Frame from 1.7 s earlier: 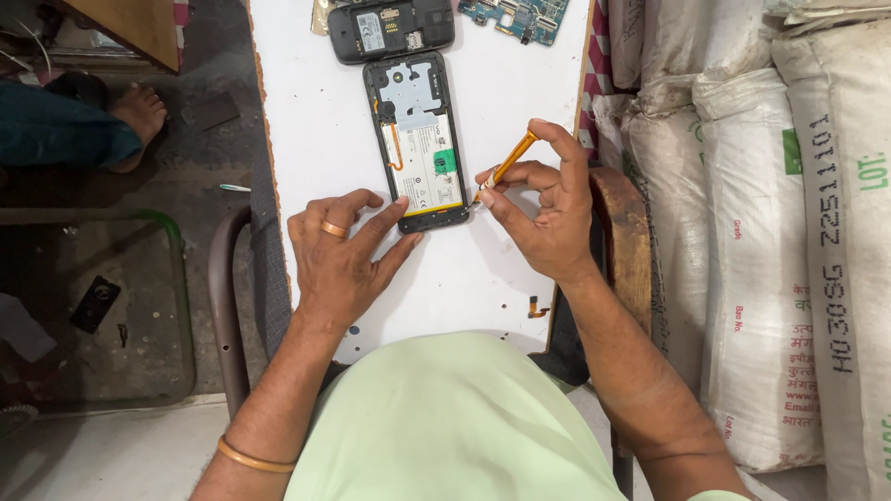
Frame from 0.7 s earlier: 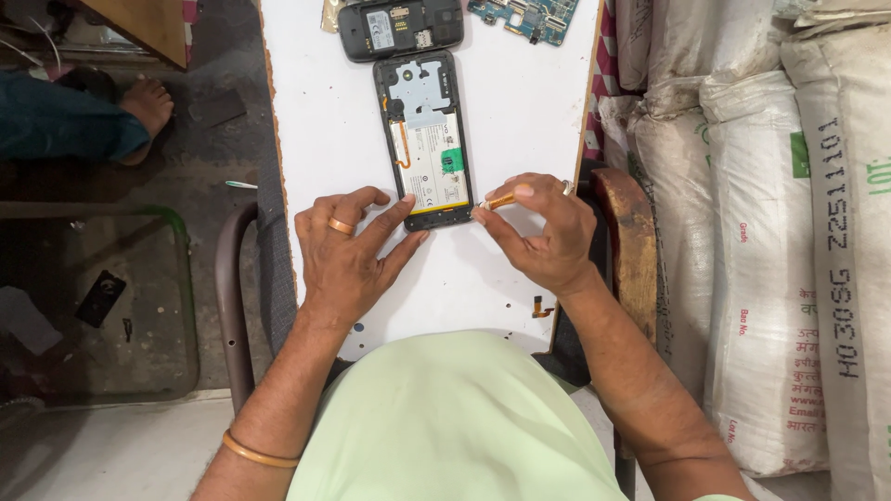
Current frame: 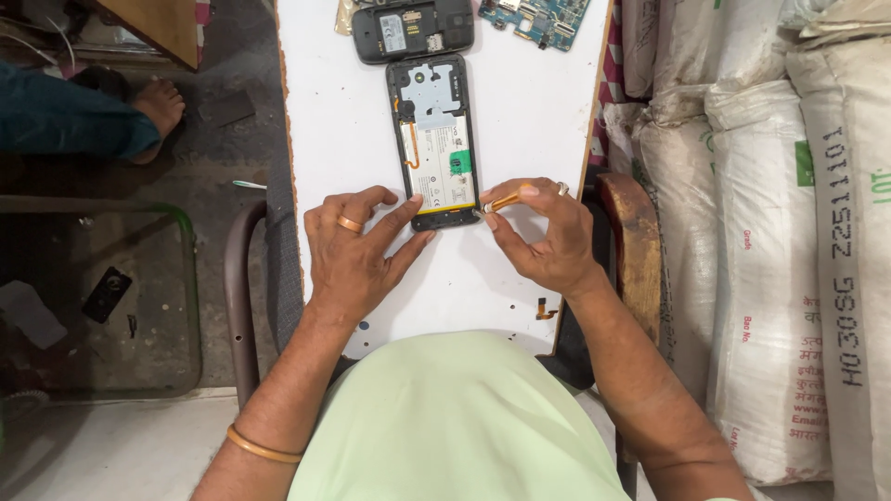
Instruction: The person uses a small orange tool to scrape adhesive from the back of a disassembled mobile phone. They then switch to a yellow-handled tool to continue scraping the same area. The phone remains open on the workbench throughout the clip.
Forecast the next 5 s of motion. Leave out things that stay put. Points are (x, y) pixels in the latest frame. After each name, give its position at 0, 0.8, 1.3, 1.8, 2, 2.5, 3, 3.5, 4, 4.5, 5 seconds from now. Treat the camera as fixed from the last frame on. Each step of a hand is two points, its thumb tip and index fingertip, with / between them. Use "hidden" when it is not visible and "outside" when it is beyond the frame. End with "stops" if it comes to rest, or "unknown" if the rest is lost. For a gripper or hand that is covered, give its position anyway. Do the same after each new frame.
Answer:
small orange screwdriver: (503, 202) (499, 204) (504, 201) (503, 201) (504, 198) (505, 199) (496, 206) (497, 207) (509, 185) (507, 193) (498, 210)
opened black smartphone with exposed white battery: (433, 142) (436, 143) (438, 142) (443, 145) (451, 146) (429, 145) stops
left hand: (429, 241)/(417, 204) (430, 240)/(418, 202) (430, 241)/(418, 203) (433, 242)/(419, 202) (439, 246)/(418, 203) (449, 244)/(426, 196) stops
right hand: (485, 219)/(517, 190) (488, 218)/(520, 190) (485, 220)/(516, 189) (481, 226)/(520, 187) (479, 220)/(526, 182) (488, 219)/(524, 189) (485, 223)/(516, 193) (486, 221)/(513, 195) (490, 211)/(536, 166) (485, 214)/(529, 176) (483, 220)/(515, 198)

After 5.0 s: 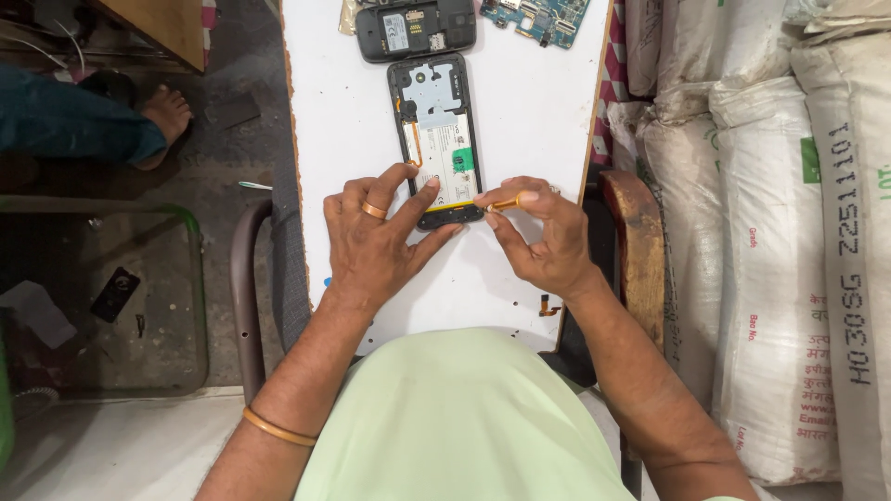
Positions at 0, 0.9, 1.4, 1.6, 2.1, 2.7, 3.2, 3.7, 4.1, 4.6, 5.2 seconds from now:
small orange screwdriver: (504, 205) (493, 175) (490, 177) (481, 190) (464, 204) (471, 195) (472, 196) (468, 197) (477, 185) (514, 166) (471, 184)
left hand: (456, 235)/(435, 188) (456, 236)/(434, 188) (455, 236)/(436, 189) (454, 236)/(436, 189) (453, 236)/(434, 189) (452, 236)/(433, 189) (452, 236)/(433, 189) (452, 236)/(433, 189) (450, 236)/(431, 189) (433, 247)/(416, 191) (430, 236)/(417, 194)
right hand: (490, 215)/(521, 191) (476, 199)/(517, 147) (474, 200)/(513, 152) (465, 208)/(502, 171) (456, 216)/(477, 187) (457, 213)/(484, 179) (456, 210)/(487, 176) (458, 213)/(483, 175) (465, 205)/(496, 158) (493, 194)/(541, 139) (453, 208)/(490, 157)

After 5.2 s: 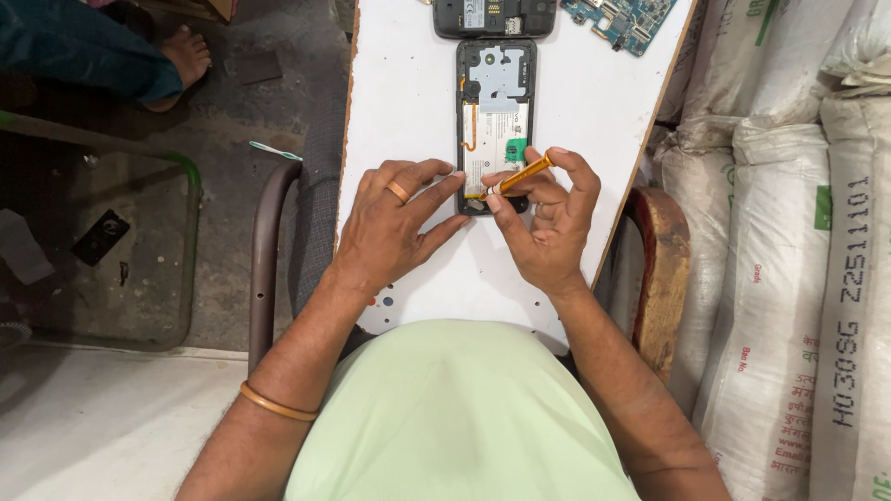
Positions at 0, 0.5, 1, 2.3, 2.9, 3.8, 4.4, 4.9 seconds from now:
small orange screwdriver: (519, 177) (515, 180) (491, 202) (490, 211) (487, 219) (488, 210) (498, 209) (454, 181)
opened black smartphone with exposed white battery: (496, 128) (496, 130) (495, 130) (497, 133) (494, 144) (492, 131) (485, 141) (494, 227)
left hand: (464, 224)/(459, 179) (463, 225)/(459, 182) (463, 226)/(459, 183) (467, 229)/(463, 187) (466, 234)/(462, 192) (474, 232)/(475, 198) (482, 238)/(484, 210) (453, 201)/(448, 190)
right hand: (494, 199)/(547, 152) (491, 201)/(541, 158) (468, 215)/(505, 191) (482, 219)/(504, 201) (476, 223)/(500, 213) (458, 243)/(495, 221) (453, 258)/(499, 227) (480, 224)/(519, 197)

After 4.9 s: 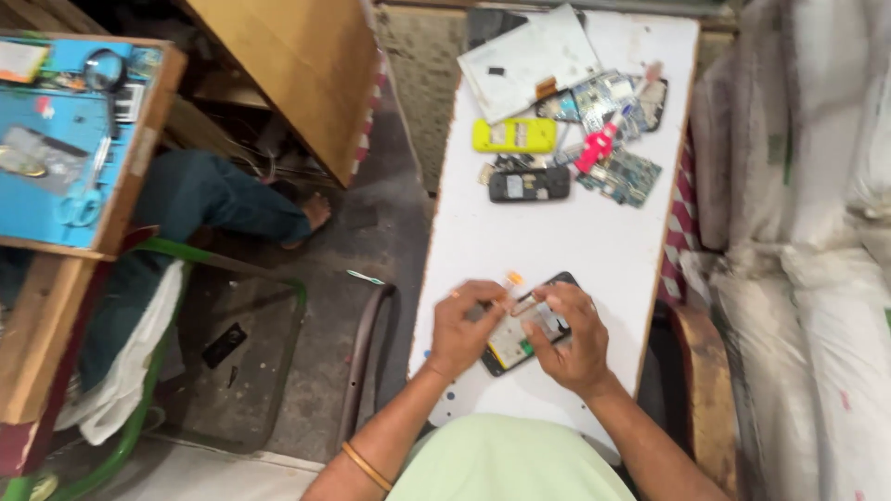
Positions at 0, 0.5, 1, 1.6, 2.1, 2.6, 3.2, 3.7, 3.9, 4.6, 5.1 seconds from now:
small orange screwdriver: (507, 289) (453, 272) (488, 277) (549, 307) (586, 283) (581, 288) (589, 285) (581, 288) (578, 294) (576, 297) (565, 328)
opened black smartphone with exposed white battery: (533, 323) (530, 311) (511, 268) (515, 259) (510, 265) (521, 264) stops
left hand: (506, 305)/(502, 296) (464, 285)/(472, 281) (494, 298)/(497, 289) (540, 323)/(534, 307) (533, 336)/(538, 313) (525, 332)/(530, 313) (528, 344)/(524, 327) (529, 341)/(527, 318) stops
right hand: (525, 322)/(552, 299) (489, 383)/(507, 322) (540, 338)/(521, 325) (536, 319)/(540, 295) (580, 290)/(597, 257) (576, 291)/(595, 257) (583, 286)/(603, 256) (574, 295)/(593, 264) (572, 301)/(590, 271) (568, 306)/(586, 276) (557, 339)/(580, 326)

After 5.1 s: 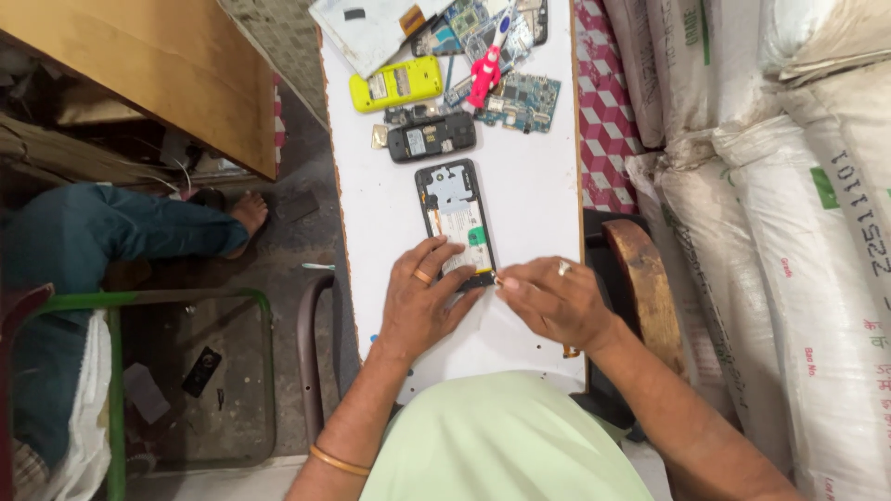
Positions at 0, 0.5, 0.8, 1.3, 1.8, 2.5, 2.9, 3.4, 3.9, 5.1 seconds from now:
small orange screwdriver: (500, 281) (507, 292) (510, 287) (502, 287) (499, 290) (500, 290) (503, 292) (501, 290) (526, 263) (531, 254)
left hand: (478, 294)/(472, 272) (498, 294)/(505, 271) (503, 291)/(501, 278) (504, 291)/(505, 277) (505, 296)/(504, 276) (505, 295)/(506, 277) (501, 298)/(507, 281) (502, 294)/(504, 284) (512, 311)/(489, 231) (445, 307)/(432, 288)
right hand: (498, 292)/(510, 279) (486, 314)/(517, 291) (487, 311)/(524, 290) (477, 336)/(510, 294) (475, 340)/(506, 296) (473, 342)/(506, 296) (474, 340)/(510, 293) (474, 339)/(506, 297) (513, 274)/(547, 244) (519, 263)/(550, 231)

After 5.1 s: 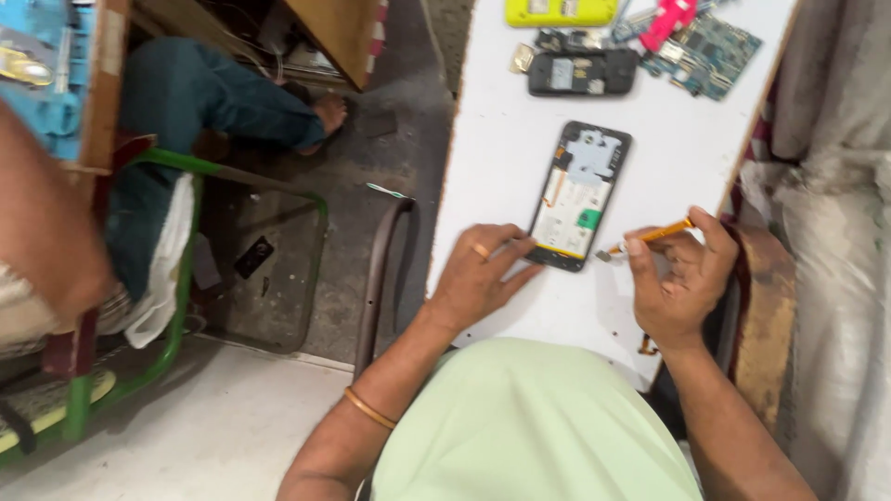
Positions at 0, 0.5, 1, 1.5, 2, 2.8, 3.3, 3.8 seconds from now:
left hand: (536, 267)/(532, 243) (536, 264)/(529, 251) (534, 263)/(530, 255) (533, 270)/(529, 264) (563, 289)/(570, 268) (566, 286)/(577, 280) (572, 274)/(568, 260) unknown

